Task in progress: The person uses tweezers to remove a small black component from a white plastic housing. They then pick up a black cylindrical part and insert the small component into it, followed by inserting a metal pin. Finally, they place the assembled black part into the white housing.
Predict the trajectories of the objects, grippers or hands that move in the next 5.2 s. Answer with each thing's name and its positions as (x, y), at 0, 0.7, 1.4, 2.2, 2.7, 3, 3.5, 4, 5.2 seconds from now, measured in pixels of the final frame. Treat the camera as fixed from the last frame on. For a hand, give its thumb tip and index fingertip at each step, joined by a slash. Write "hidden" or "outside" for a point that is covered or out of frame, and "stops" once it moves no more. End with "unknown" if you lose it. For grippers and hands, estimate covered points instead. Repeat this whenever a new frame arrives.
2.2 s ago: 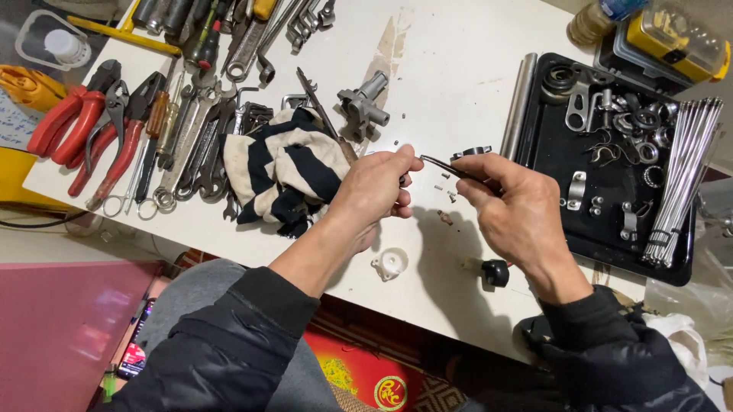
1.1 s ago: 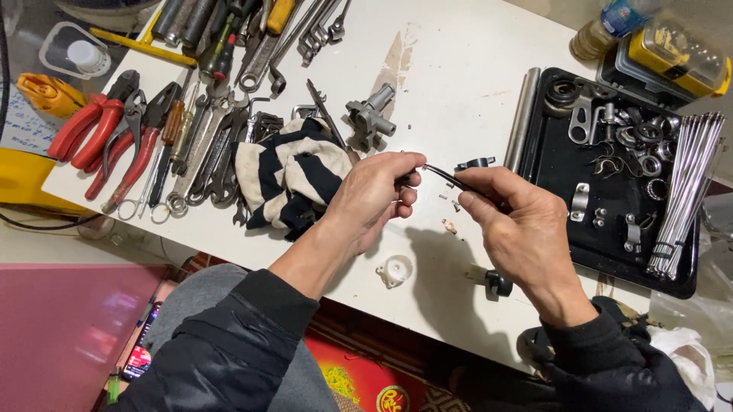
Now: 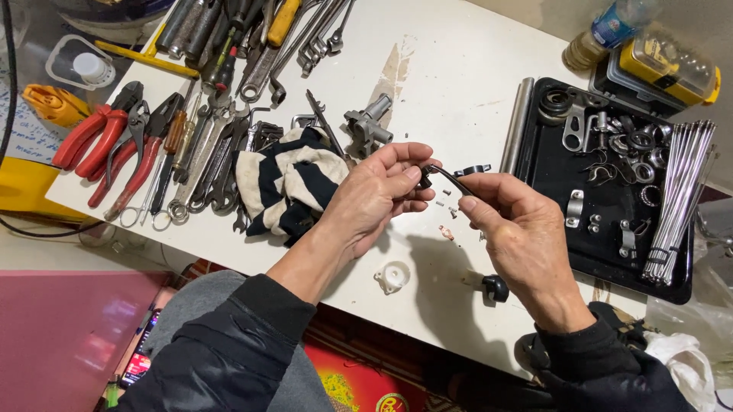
black tweezers: (460, 187) (462, 185) (463, 183) (464, 190) (464, 188) (476, 174) (422, 235) (406, 238) (414, 244)
small black plastic component: (423, 179) (426, 175) (425, 168) (425, 175) (425, 172) (420, 167) (405, 155) (409, 162) (412, 169)
left hand: (419, 168)/(428, 154) (420, 167)/(430, 147) (417, 161)/(426, 151) (421, 165)/(423, 159) (420, 162)/(427, 155) (415, 157)/(422, 150) (399, 145)/(403, 135) (404, 152)/(409, 143) (408, 160)/(411, 151)
right hand: (462, 199)/(458, 180) (464, 200)/(462, 177) (466, 198)/(462, 176) (463, 196)/(460, 175) (464, 196)/(462, 174) (478, 191)/(478, 168) (430, 250)/(426, 235) (425, 233)/(419, 228) (437, 161)/(433, 164)

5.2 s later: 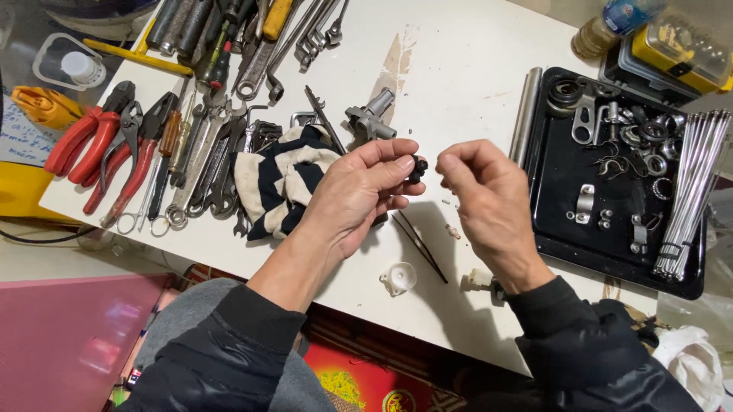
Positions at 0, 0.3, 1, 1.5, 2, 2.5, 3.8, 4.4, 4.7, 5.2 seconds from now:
small black plastic component: (417, 168) (422, 173) (422, 176) (422, 174) (426, 175) (424, 180) (386, 156) (381, 147) stops
left hand: (412, 160)/(415, 149) (419, 164)/(420, 152) (418, 165)/(416, 157) (415, 167)/(419, 155) (418, 169)/(419, 159) (419, 169)/(418, 158) (377, 145)/(377, 148) (371, 136)/(371, 142) stops
right hand: (443, 159)/(438, 162) (440, 158)/(435, 162) (432, 166)/(427, 157) (432, 168)/(428, 153) (425, 183)/(423, 156) (434, 180)/(418, 158) (439, 167)/(434, 163) (437, 146)/(434, 147) (421, 133)/(416, 129) (424, 130)/(422, 133)

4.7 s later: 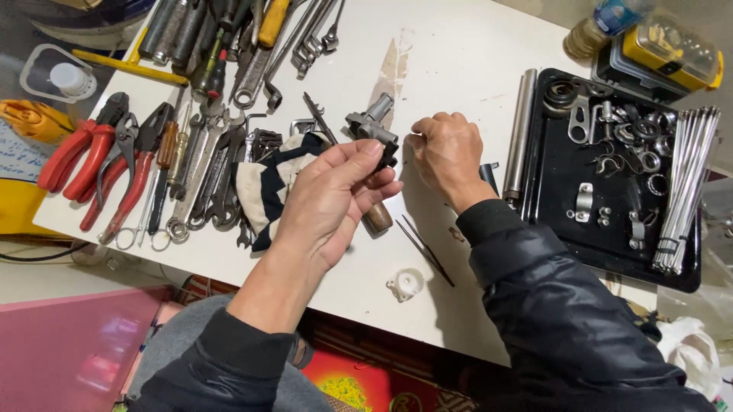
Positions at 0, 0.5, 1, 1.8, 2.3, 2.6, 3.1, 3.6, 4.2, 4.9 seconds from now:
small black plastic component: (386, 157) (388, 155) (392, 154) (391, 155) (392, 153) (396, 155) (407, 164) (413, 167) (396, 156) (383, 153)
left hand: (378, 145)/(377, 149) (378, 143)/(378, 147) (380, 143)/(381, 147) (381, 143)/(380, 147) (382, 142)/(381, 146) (385, 145)/(387, 150) (397, 151)/(399, 156) (404, 156)/(407, 164) (384, 147)/(386, 156) (373, 145)/(373, 153)
right hand: (420, 137)/(415, 134) (422, 134)/(420, 137) (437, 154)/(429, 151) (426, 153)/(422, 154) (432, 156)/(425, 151) (426, 169)/(423, 155) (408, 175)/(409, 166) (412, 177)/(419, 165) (453, 204)/(450, 195) (407, 161)/(407, 159)

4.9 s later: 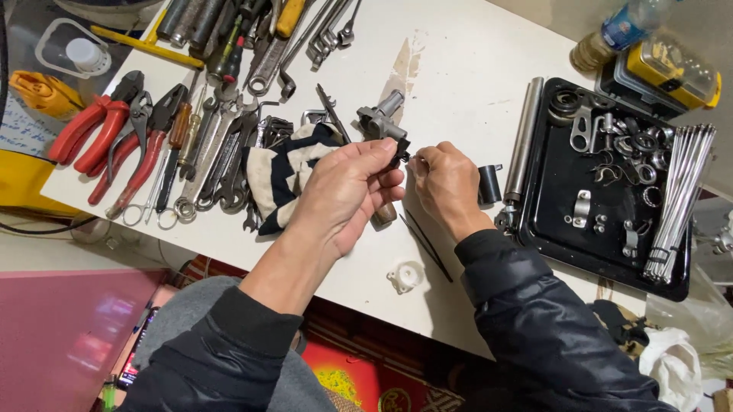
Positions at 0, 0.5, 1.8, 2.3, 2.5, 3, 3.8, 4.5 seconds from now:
small black plastic component: (401, 152) (405, 156) (422, 177) (425, 183) (429, 183) (429, 185) (430, 202) (428, 196)
left hand: (392, 144)/(390, 152) (397, 146)/(396, 154) (414, 163)/(413, 170) (420, 168)/(418, 170) (424, 165)/(422, 165) (426, 174)/(426, 164) (425, 199)/(419, 174) (422, 203)/(428, 179)
right hand: (418, 163)/(418, 161) (420, 163)/(416, 164) (430, 184)/(429, 187) (428, 192)/(418, 168) (430, 191)/(421, 165) (426, 190)/(429, 187) (423, 209)/(421, 192) (429, 211)/(434, 201)

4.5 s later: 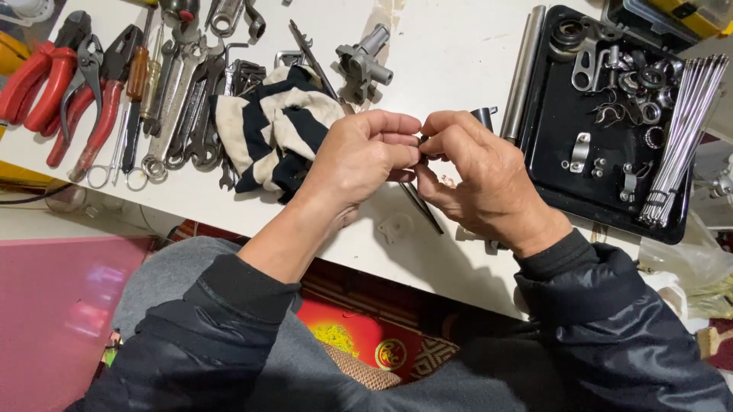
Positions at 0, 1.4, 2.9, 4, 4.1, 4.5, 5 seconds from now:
small black plastic component: (423, 149) (433, 154) (443, 161) (465, 210) (462, 211) (454, 208) (454, 201)
white plastic housing: (396, 227) (396, 227) (396, 227) (446, 208) (445, 208) (444, 204) (447, 199)
left hand: (416, 157)/(423, 131) (418, 147)/(421, 133) (402, 259)/(396, 211) (448, 230)/(449, 197) (450, 230)/(456, 192) (446, 229)/(455, 181) (456, 221)/(456, 174)
right hand: (424, 166)/(430, 153) (428, 167)/(423, 137) (438, 172)/(435, 147) (460, 224)/(460, 190) (459, 224)/(458, 191) (456, 223)/(454, 196) (456, 217)/(459, 194)

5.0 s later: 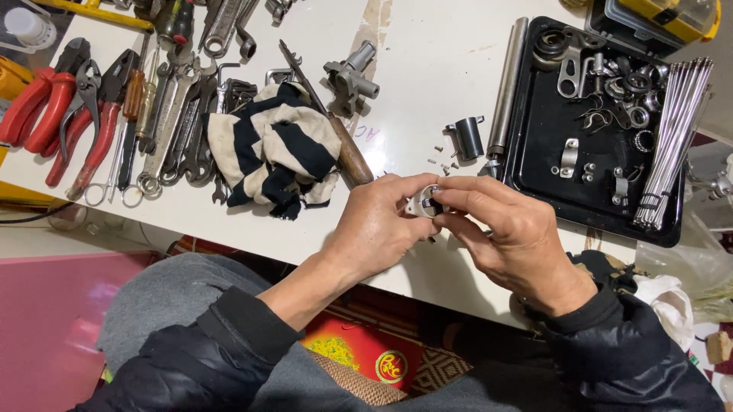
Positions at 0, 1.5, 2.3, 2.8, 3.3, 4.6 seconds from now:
left hand: (438, 223)/(438, 177) (430, 211)/(445, 192) (430, 208)/(443, 191) (436, 210)/(442, 191) stops

